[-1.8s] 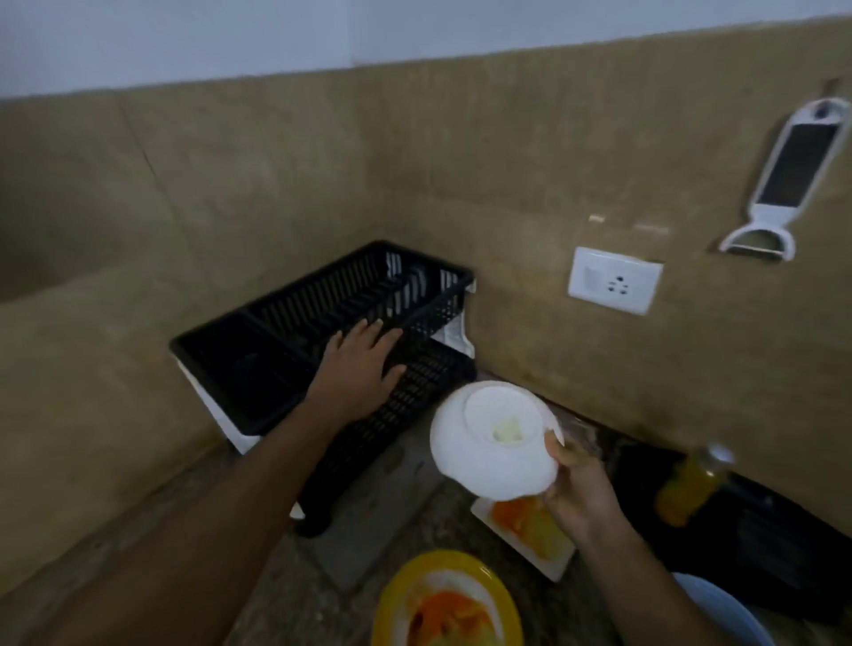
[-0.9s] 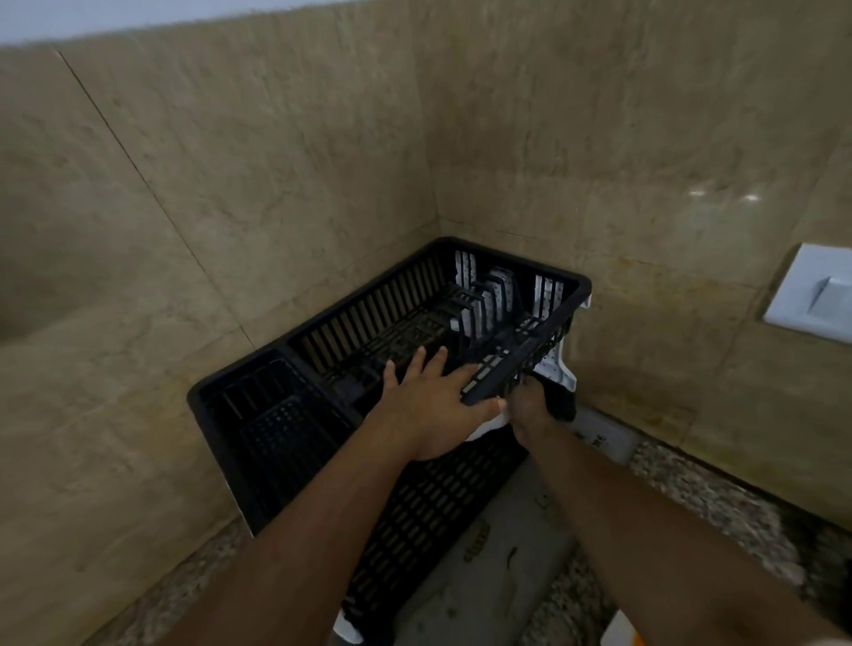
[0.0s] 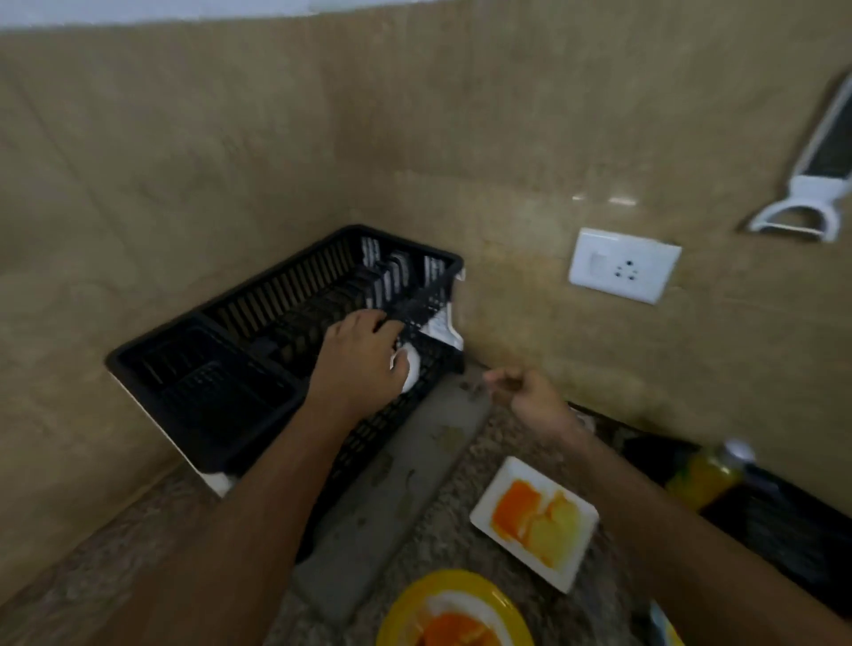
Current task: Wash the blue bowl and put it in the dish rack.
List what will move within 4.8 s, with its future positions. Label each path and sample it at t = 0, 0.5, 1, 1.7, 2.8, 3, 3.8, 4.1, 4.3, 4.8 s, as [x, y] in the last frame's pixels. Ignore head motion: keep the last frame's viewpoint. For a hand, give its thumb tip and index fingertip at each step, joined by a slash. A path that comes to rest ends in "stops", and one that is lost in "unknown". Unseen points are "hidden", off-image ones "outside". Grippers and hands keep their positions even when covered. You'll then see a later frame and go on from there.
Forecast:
blue bowl: [664, 629] [664, 629] outside outside outside outside outside outside outside outside
left hand: [401, 353]/[394, 333] [662, 583]/[638, 590] [738, 645]/outside outside outside outside outside outside outside outside
right hand: [492, 391]/[483, 383] [806, 627]/[793, 606] outside outside outside outside outside outside outside outside

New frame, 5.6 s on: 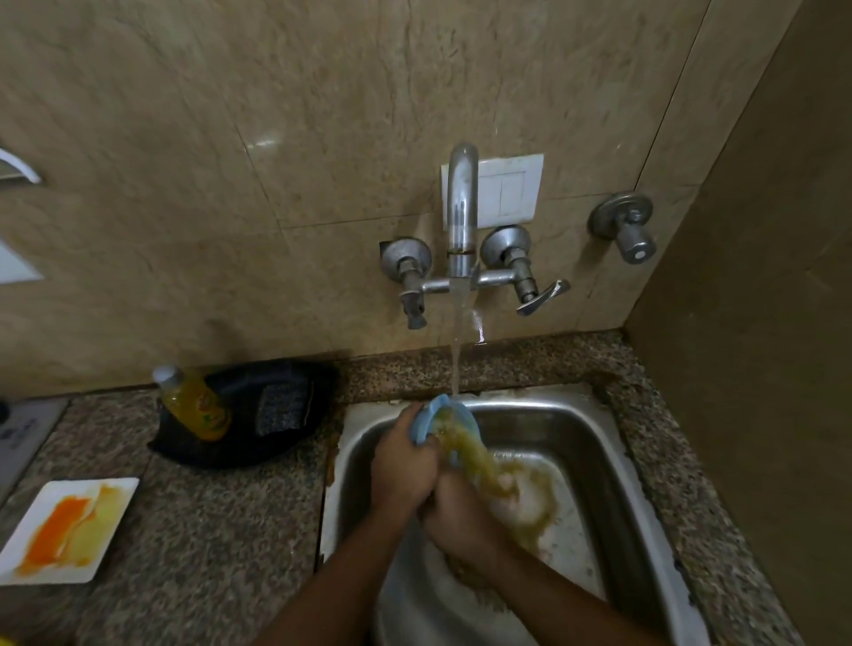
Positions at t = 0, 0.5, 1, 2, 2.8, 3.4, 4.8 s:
blue bowl: [449, 436] [446, 476] [459, 454] [472, 443] [470, 441] [468, 441] [458, 439]
left hand: [433, 436]/[425, 399] [452, 446]/[453, 426] [445, 441]/[453, 409] [442, 431]/[450, 418] [443, 425]/[449, 412] [443, 427]/[444, 403] [462, 422]/[440, 389]
right hand: [415, 485]/[405, 471] [438, 528]/[426, 486] [423, 508]/[405, 484] [420, 490]/[435, 428] [449, 508]/[432, 434] [460, 503]/[459, 465] [426, 473]/[424, 448]

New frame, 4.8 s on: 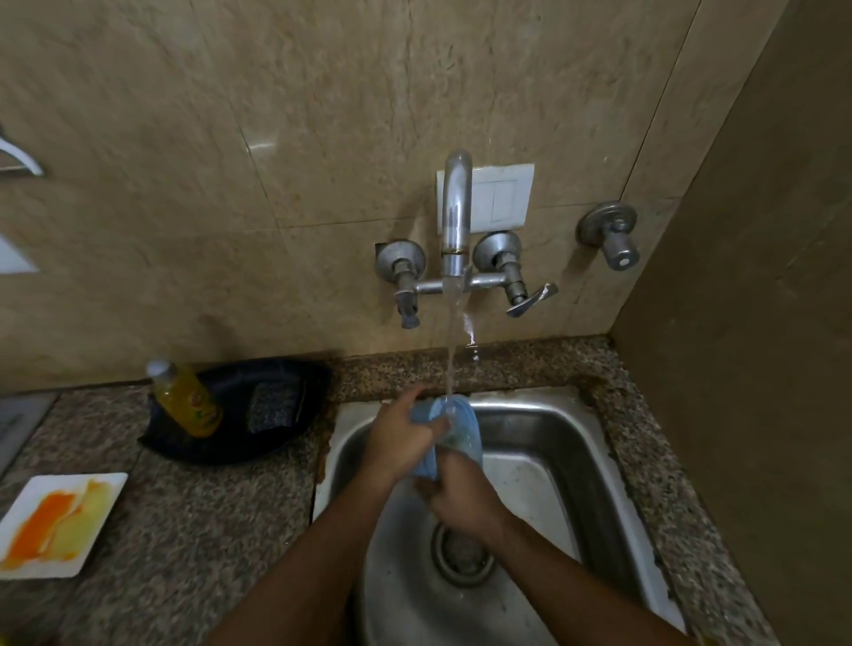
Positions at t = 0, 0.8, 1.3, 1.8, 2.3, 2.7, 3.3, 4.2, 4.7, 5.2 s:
blue bowl: [449, 437] [442, 444] [451, 432] [458, 441] [451, 446] [449, 442] [452, 432] [448, 444] [432, 453] [433, 480]
left hand: [453, 420]/[432, 388] [433, 423]/[434, 401] [448, 442]/[427, 397] [429, 438]/[435, 398] [433, 436]/[443, 404] [449, 428]/[428, 401] [427, 413]/[429, 386] [420, 438]/[424, 405] [422, 399]/[422, 431] [404, 405]/[403, 441]
right hand: [417, 470]/[415, 446] [442, 514]/[423, 487] [453, 508]/[440, 482] [423, 507]/[411, 472] [461, 491]/[452, 468] [456, 487]/[443, 470] [429, 493]/[416, 468] [427, 504]/[412, 471] [432, 488]/[424, 467] [446, 444]/[433, 442]

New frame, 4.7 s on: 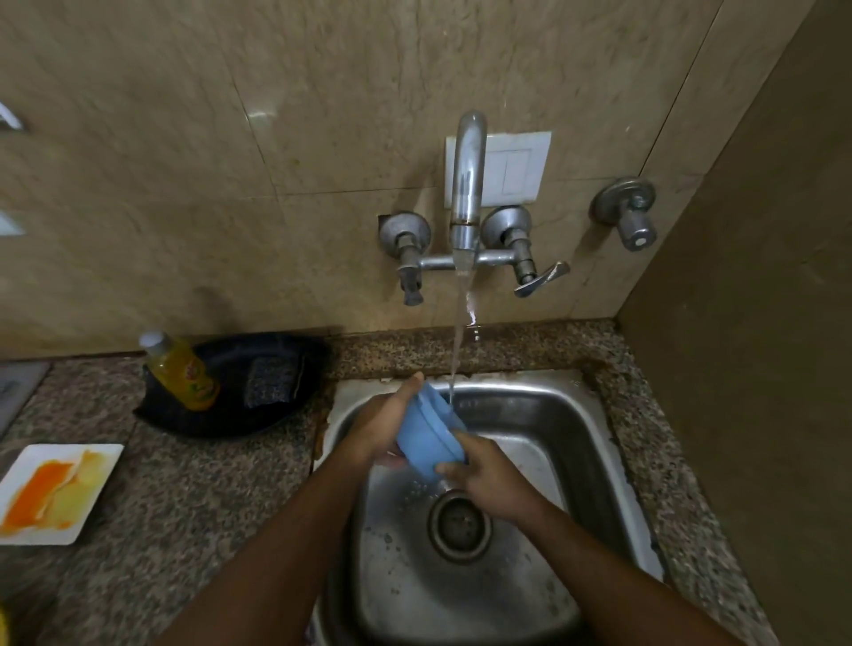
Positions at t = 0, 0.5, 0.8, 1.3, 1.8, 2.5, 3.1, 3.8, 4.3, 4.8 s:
blue bowl: [431, 433] [431, 460] [451, 426] [465, 426] [469, 418] [468, 418] [454, 415] [437, 434] [436, 440] [460, 430]
left hand: [423, 378]/[422, 410] [405, 383]/[402, 420] [426, 377]/[436, 407] [434, 381]/[446, 403] [431, 379]/[447, 396] [445, 377]/[452, 391] [436, 385]/[432, 383] [413, 417]/[428, 402] [415, 438]/[427, 425] [412, 409]/[426, 415]
right hand: [431, 467]/[424, 447] [447, 424]/[433, 422] [433, 482]/[417, 472] [443, 445]/[440, 406] [415, 465]/[421, 409] [456, 468]/[450, 429] [461, 467]/[447, 450] [465, 477]/[446, 438] [472, 451]/[457, 419] [467, 468]/[477, 396]

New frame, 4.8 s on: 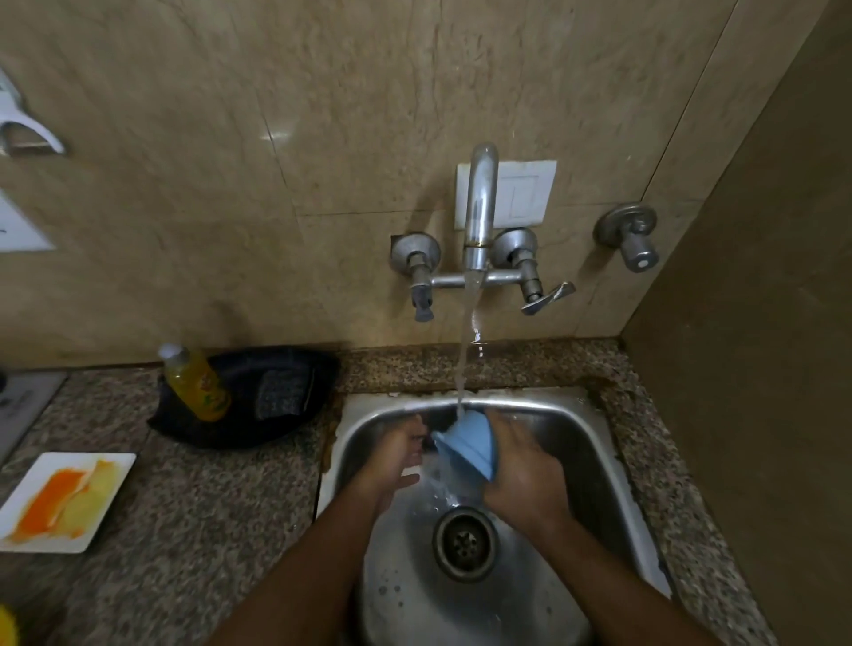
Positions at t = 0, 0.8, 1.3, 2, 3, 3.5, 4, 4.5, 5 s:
blue bowl: [467, 445] [456, 452] [462, 451] [446, 402] [448, 433] [453, 429] [448, 414] [423, 412] [435, 408]
left hand: [421, 423]/[434, 430] [429, 397]/[440, 403] [437, 391]/[448, 407] [421, 401]/[443, 391] [403, 396]/[421, 405] [417, 382]/[439, 401] [397, 371]/[415, 381] [365, 380]/[393, 387] [391, 376]/[409, 386]
right hand: [474, 483]/[485, 411] [457, 403]/[450, 388] [442, 386]/[451, 403] [477, 373]/[463, 373] [439, 392]/[443, 356] [470, 361]/[453, 390] [493, 389]/[477, 383] [463, 375]/[445, 364] [462, 392]/[460, 370]

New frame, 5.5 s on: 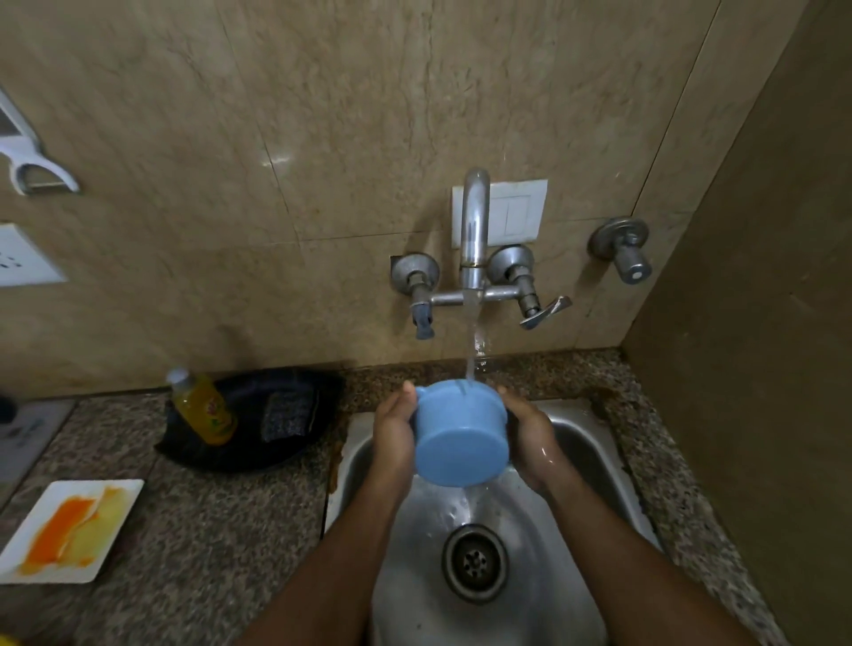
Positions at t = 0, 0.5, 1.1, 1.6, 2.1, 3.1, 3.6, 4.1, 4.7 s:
blue bowl: [461, 432] [436, 422] [464, 415] [480, 431] [456, 425] [462, 441] [494, 442] [459, 437] [436, 444]
left hand: [411, 383]/[430, 396] [400, 408]/[421, 405] [426, 431]/[440, 428] [447, 437]/[457, 421] [416, 426]/[428, 413] [431, 439]/[444, 415] [455, 403]/[470, 426] [429, 394]/[433, 397] [436, 457]/[405, 381]
right hand: [499, 389]/[474, 391] [477, 400]/[458, 387] [497, 410]/[484, 396] [506, 421]/[484, 420] [487, 409]/[479, 395] [495, 435]/[482, 415] [539, 360]/[523, 357] [525, 314]/[528, 306] [484, 444]/[475, 417]

